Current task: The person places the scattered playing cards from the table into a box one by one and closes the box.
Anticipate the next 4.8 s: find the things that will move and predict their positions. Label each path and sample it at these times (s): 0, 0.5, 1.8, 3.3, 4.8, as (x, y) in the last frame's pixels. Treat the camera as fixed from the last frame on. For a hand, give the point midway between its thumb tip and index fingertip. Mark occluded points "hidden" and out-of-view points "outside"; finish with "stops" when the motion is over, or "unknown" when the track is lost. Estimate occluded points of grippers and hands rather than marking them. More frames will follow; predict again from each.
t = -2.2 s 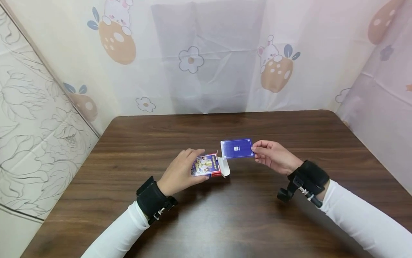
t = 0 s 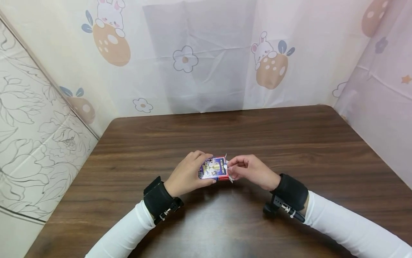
playing card box: (213, 168) (211, 163) (212, 143) (216, 144) (216, 145)
left hand: (220, 170) (219, 165) (224, 139) (226, 144) (228, 143)
right hand: (235, 170) (239, 161) (235, 129) (235, 137) (234, 138)

